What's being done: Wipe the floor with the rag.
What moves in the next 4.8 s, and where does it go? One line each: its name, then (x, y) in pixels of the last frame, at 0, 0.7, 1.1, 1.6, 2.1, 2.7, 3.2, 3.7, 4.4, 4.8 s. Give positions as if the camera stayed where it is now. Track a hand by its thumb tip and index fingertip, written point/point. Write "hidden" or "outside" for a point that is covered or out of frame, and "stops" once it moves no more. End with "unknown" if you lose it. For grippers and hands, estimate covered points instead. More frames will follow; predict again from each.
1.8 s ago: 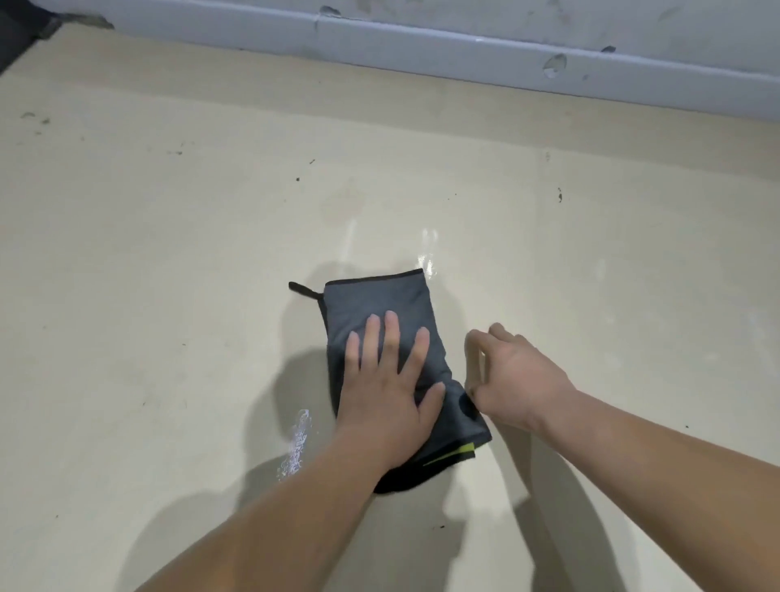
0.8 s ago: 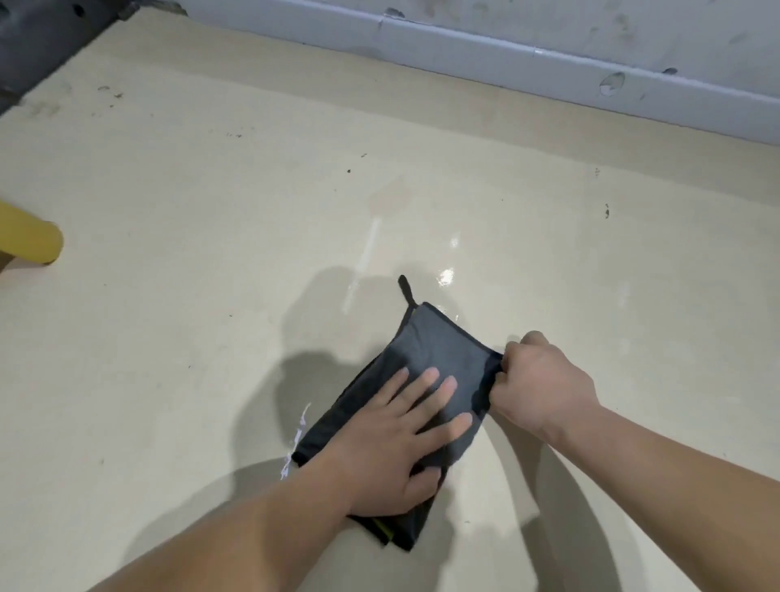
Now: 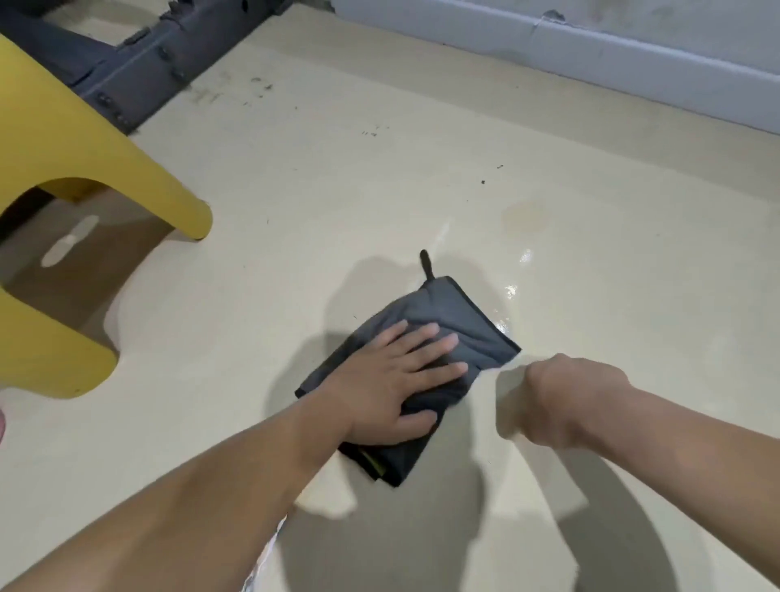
gray rag with green lining: (408, 375) (256, 344) (220, 355) (283, 527) (268, 507) (599, 486) outside outside outside outside
left hand: (428, 408)/(455, 363) (292, 362)/(298, 312) (266, 345)/(238, 307) (327, 559)/(332, 479) (334, 491)/(282, 446) (678, 547)/(645, 463) outside outside outside outside
right hand: (539, 425)/(524, 419) (337, 369)/(345, 326) (322, 372)/(339, 317) (338, 439)/(348, 423) (383, 408)/(396, 417) (709, 460)/(723, 467) outside outside outside outside

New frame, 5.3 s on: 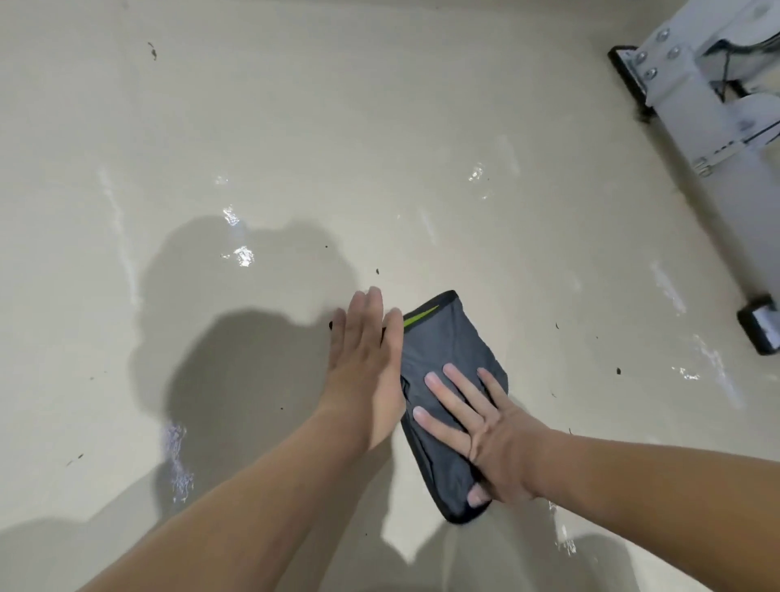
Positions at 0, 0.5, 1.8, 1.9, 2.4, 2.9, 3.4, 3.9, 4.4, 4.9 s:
gray rag with green lining: (448, 400) (463, 409) (622, 423) (619, 431) (709, 354) (719, 438) (693, 353) (629, 443) (664, 467) (629, 454)
left hand: (383, 368)/(392, 300) (405, 384)/(420, 339) (640, 376)/(649, 338) (641, 358)/(657, 325) (669, 351)/(685, 314) (670, 383)/(696, 347) (655, 349)/(670, 311) (584, 388)/(593, 354) (644, 426)/(633, 423) (665, 447)/(661, 430)
right hand: (467, 498)/(420, 409) (445, 462)/(427, 362) (602, 450)/(599, 404) (602, 464)/(596, 404) (688, 350)/(712, 325) (683, 428)/(708, 430) (659, 335)/(687, 327) (600, 459)/(610, 424) (720, 500)/(730, 469) (605, 489)/(619, 428)

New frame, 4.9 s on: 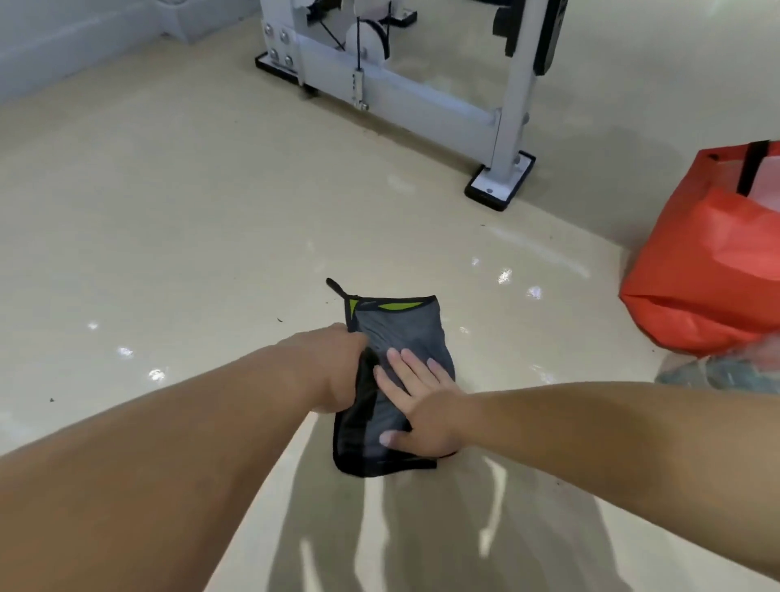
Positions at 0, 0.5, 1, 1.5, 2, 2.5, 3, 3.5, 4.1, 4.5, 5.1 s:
gray rag with green lining: (394, 386) (532, 328) (575, 445) (452, 376) (403, 403) (360, 499) (384, 572) (517, 526) outside outside outside
left hand: (352, 375)/(366, 356) (465, 363)/(474, 331) (496, 401)/(513, 376) (396, 384)/(398, 338) (336, 442)/(343, 420) (309, 501)/(326, 447) (331, 514)/(366, 463) outside/(479, 539) outside/(651, 591) outside outside
right hand: (382, 434)/(378, 368) (500, 345)/(517, 302) (542, 496)/(543, 422) (400, 430)/(415, 356) (367, 487)/(362, 396) outside/(331, 500) outside/(363, 545) outside/(477, 486) outside/(719, 550) outside outside

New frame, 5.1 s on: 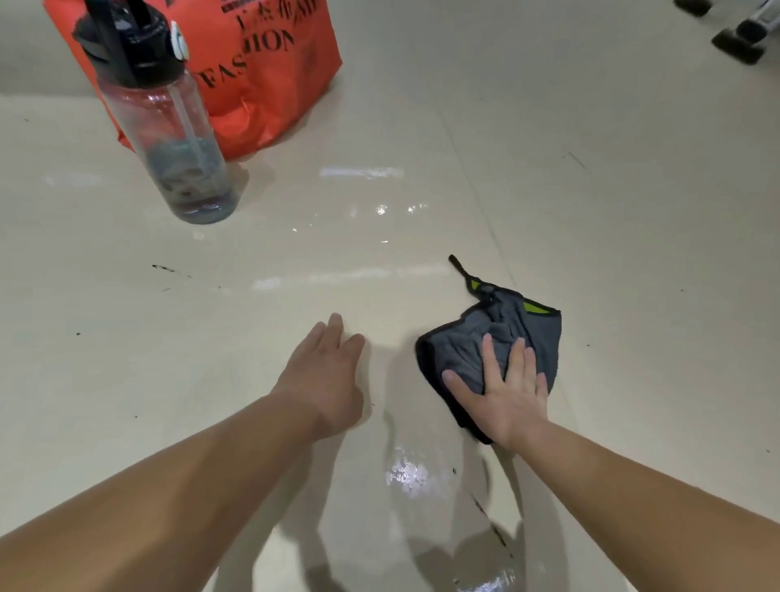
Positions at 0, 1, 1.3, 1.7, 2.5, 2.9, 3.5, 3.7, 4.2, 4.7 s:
gray rag with green lining: (494, 359) (378, 214) (271, 325) (240, 427) outside outside outside outside outside outside
left hand: (354, 380)/(358, 328) (218, 351)/(226, 295) (173, 420)/(185, 365) (253, 496)/(253, 435) outside outside outside outside outside outside
right hand: (446, 373)/(487, 334) (315, 235)/(353, 209) (213, 399)/(242, 337) (292, 410)/(298, 370) outside outside outside outside outside outside

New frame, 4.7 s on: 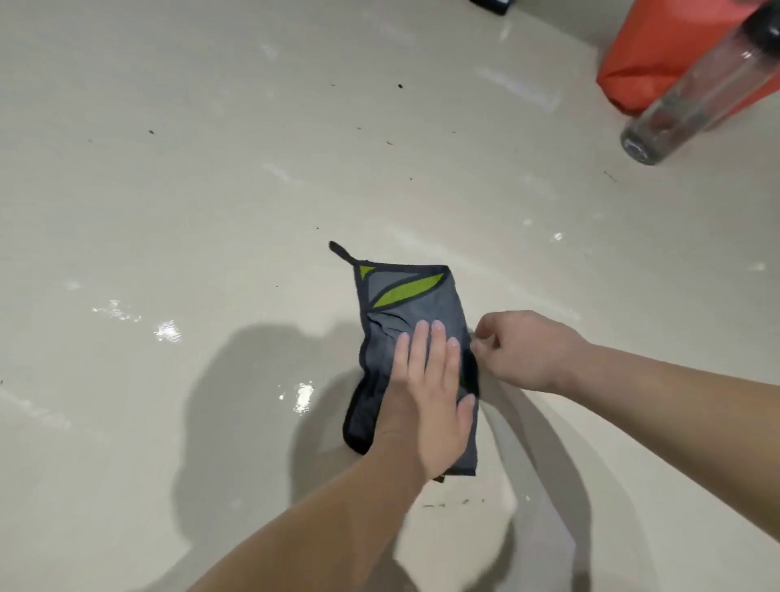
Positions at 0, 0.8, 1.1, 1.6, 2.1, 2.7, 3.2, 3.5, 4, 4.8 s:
gray rag with green lining: (414, 370) (525, 434) (567, 419) (755, 415) outside outside outside (770, 359) (719, 523) (675, 487)
left hand: (467, 391)/(445, 336) (489, 477)/(487, 412) (584, 484)/(579, 406) (774, 485)/(775, 415) (767, 475)/(766, 412) outside (753, 421)/(752, 361) (722, 442)/(684, 373) (728, 494)/(715, 436) (722, 515)/(702, 457)
right hand: (475, 339)/(480, 348) (495, 464)/(500, 372) (543, 447)/(555, 360) (747, 427)/(766, 377) outside outside outside (756, 349)/(765, 330) (697, 547)/(689, 488) outside

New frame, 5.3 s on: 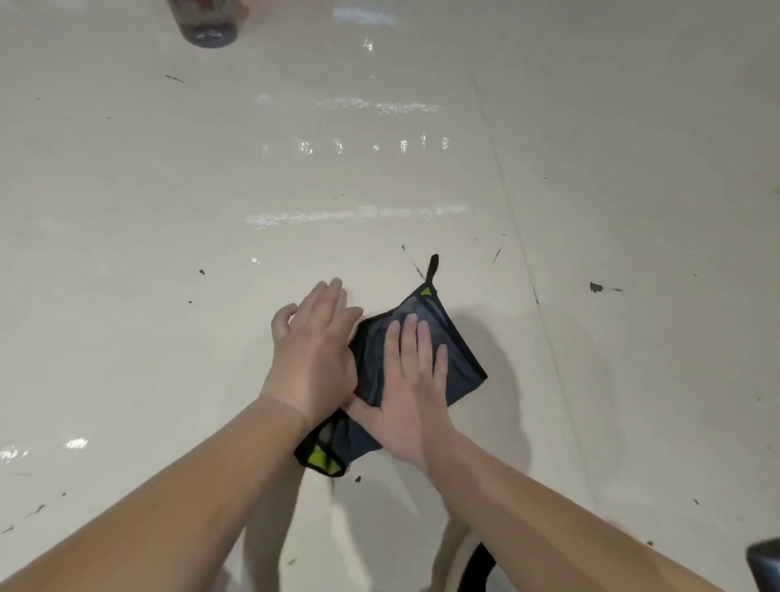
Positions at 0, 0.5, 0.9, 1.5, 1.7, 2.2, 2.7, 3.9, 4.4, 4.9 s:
gray rag with green lining: (396, 375) (502, 362) (324, 402) (178, 419) (189, 417) (28, 464) outside outside outside outside
left hand: (330, 355)/(356, 323) (367, 384)/(392, 347) (237, 378)/(268, 333) (182, 394)/(188, 387) (228, 437)/(237, 369) (52, 489)/(75, 424) outside outside outside outside
right hand: (343, 382)/(400, 323) (469, 352)/(540, 335) (265, 433)/(316, 362) (240, 367)/(251, 356) (241, 375)/(258, 382) (41, 412)/(62, 395) outside outside outside outside

